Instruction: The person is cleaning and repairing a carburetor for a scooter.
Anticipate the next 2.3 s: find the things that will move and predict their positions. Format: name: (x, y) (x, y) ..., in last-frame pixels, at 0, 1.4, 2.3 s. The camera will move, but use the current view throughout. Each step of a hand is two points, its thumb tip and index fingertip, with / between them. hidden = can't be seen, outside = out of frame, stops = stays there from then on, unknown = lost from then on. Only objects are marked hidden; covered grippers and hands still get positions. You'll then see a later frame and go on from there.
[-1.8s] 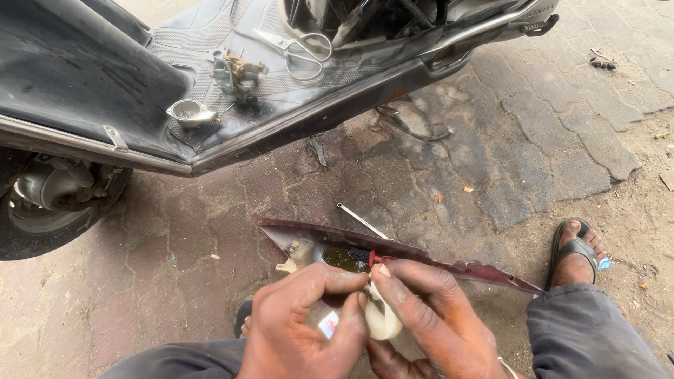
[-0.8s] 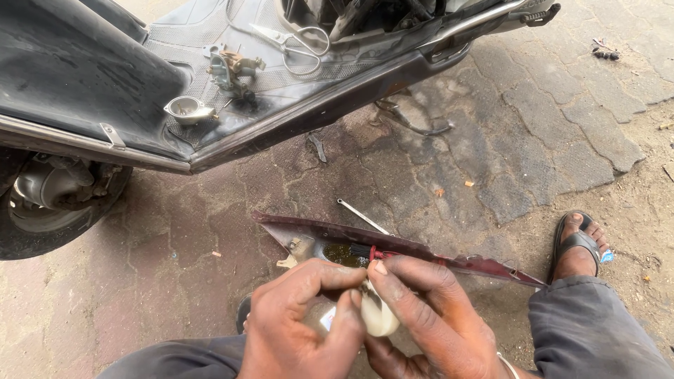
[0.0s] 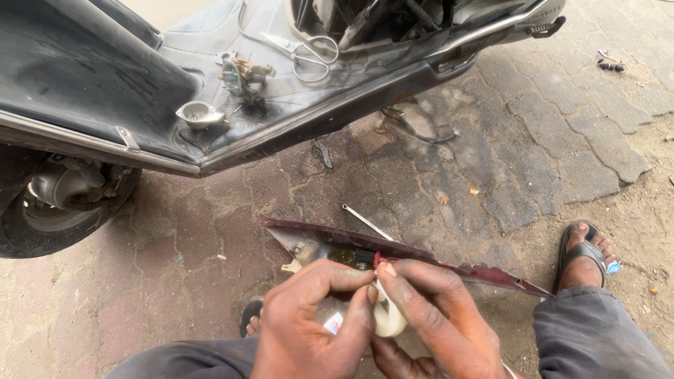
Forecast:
white plastic carburetor float: (388, 312) (358, 280) (345, 292)
left hand: (364, 293)/(366, 280) (331, 268)/(353, 274) (355, 296)/(362, 282)
right hand: (371, 323)/(384, 272) (346, 309)/(373, 247) (347, 318)/(371, 273)

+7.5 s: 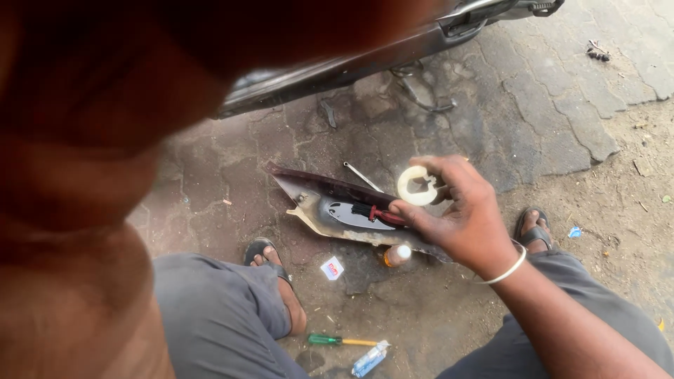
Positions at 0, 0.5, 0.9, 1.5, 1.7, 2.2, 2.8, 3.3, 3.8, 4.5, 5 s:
white plastic carburetor float: (417, 185) (419, 189) (414, 190) (388, 195) (380, 188) (366, 180) (332, 123) (318, 54) (312, 60) (304, 68) (304, 68)
right hand: (397, 210)/(413, 166) (399, 211)/(412, 167) (395, 209)/(409, 168) (380, 224)/(386, 173) (388, 220)/(387, 169) (371, 214)/(365, 166) (345, 152)/(335, 107) (317, 75)/(321, 45) (419, 209)/(411, 197) (444, 330)/(434, 276) (399, 279)/(373, 266)

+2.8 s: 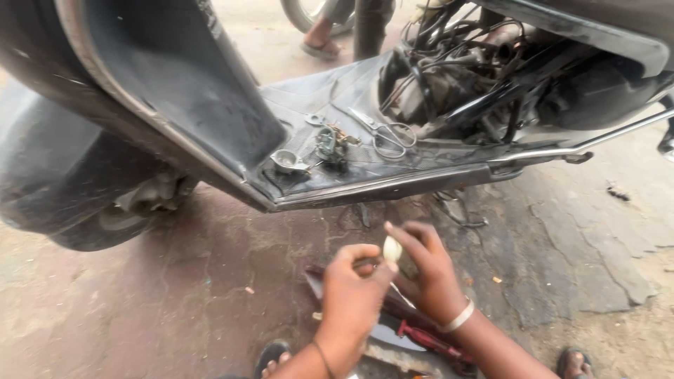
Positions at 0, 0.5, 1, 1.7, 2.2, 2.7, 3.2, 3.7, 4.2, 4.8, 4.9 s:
white plastic carburetor float: (392, 251) (372, 157) (364, 157) (354, 157) stops
small white-capped bottle of amber liquid: (419, 376) (419, 376) (419, 376) (419, 376) (419, 376) outside (446, 376) outside outside outside outside
left hand: (391, 266)/(380, 252) outside/(401, 376) (403, 335)/(377, 340) (402, 302)/(397, 293) (424, 311)/(419, 324) (331, 331)/(324, 337) (414, 334)/(420, 356) (399, 280)/(404, 290) (403, 299)/(406, 306) stops
right hand: (389, 268)/(389, 226) (361, 172)/(370, 147) (455, 340)/(447, 323) outside outside outside outside/(465, 364) outside outside outside outside

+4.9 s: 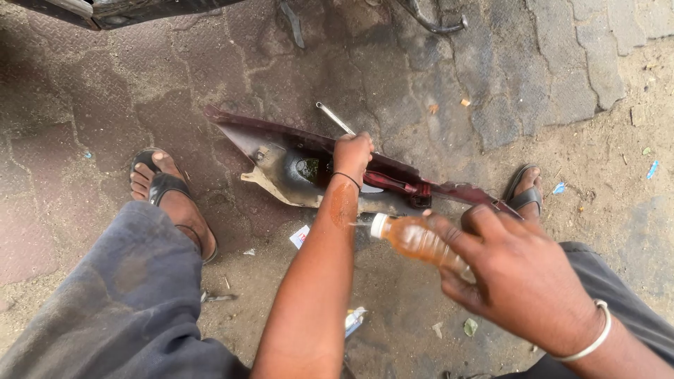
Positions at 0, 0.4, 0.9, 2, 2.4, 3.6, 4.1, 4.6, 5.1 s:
small white-capped bottle of amber liquid: (423, 242) (423, 240) (442, 223) (403, 264) (367, 237) (354, 236) stops
dark blue cloth rag: hidden hidden hidden hidden hidden hidden outside outside (351, 323)
left hand: (367, 135)/(369, 143) (369, 136)/(373, 145) (371, 139)/(374, 141) (360, 134)/(363, 137) (350, 135)/(356, 140) (419, 98)/(398, 112) (372, 103)/(372, 120) (379, 129)/(381, 137) (421, 139)/(423, 146)
right hand: (448, 276)/(433, 221) (448, 276)/(432, 217) (465, 261)/(450, 198) (399, 283)/(408, 251) (360, 249)/(381, 228) outside outside outside (331, 345)/(375, 343)

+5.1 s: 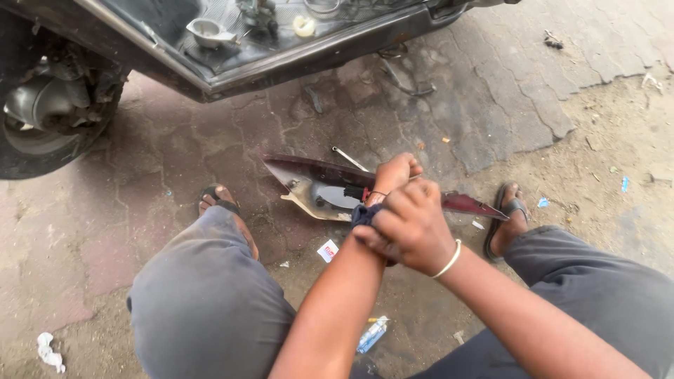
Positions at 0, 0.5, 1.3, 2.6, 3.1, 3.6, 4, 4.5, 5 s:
dark blue cloth rag: (368, 219) (384, 234) (408, 255) (405, 233) (417, 219) (429, 202) (375, 280) (375, 285) (407, 165)
left hand: (411, 158)/(414, 164) (407, 164)/(408, 165) (422, 162)/(419, 159) (419, 165)/(424, 160) (399, 149)/(402, 145) (362, 139)/(369, 141) (354, 141)/(361, 143) (345, 144)/(351, 144) (342, 128)/(355, 133)
right hand: (358, 236)/(383, 229) (348, 274)/(349, 262) (372, 202)/(373, 193) (383, 189)/(388, 172) (352, 302)/(356, 285) (452, 175)/(448, 170) (366, 237)/(383, 230) (366, 253)/(377, 247) (420, 117)/(419, 131)

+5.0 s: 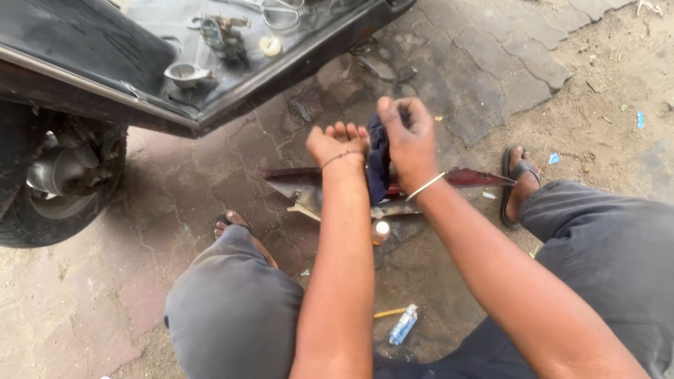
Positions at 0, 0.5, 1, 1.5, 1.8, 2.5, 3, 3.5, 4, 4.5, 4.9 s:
dark blue cloth rag: (378, 158) (385, 258) (392, 362) (398, 193) (403, 338) (485, 99) (420, 182) (466, 161) (523, 135) (372, 282) (459, 210)
left hand: (317, 134)/(330, 136) (289, 132)/(315, 124) (281, 115)/(306, 104) (288, 89)/(324, 60) (282, 82)/(326, 44) (334, 110)/(406, 58) (317, 91)/(371, 38) (419, 59)/(493, 7) (451, 182)/(446, 178) (447, 207)/(442, 204) (467, 230)/(480, 213)
right hand: (378, 109)/(382, 122) (373, 195)/(361, 201) (394, 308)/(390, 307) (395, 167)/(370, 171) (389, 294)/(376, 287) (498, 62)/(476, 76) (423, 118)/(394, 112) (534, 110)/(476, 97) (539, 88)/(536, 111) (313, 342)/(307, 336) (399, 183)/(413, 181)

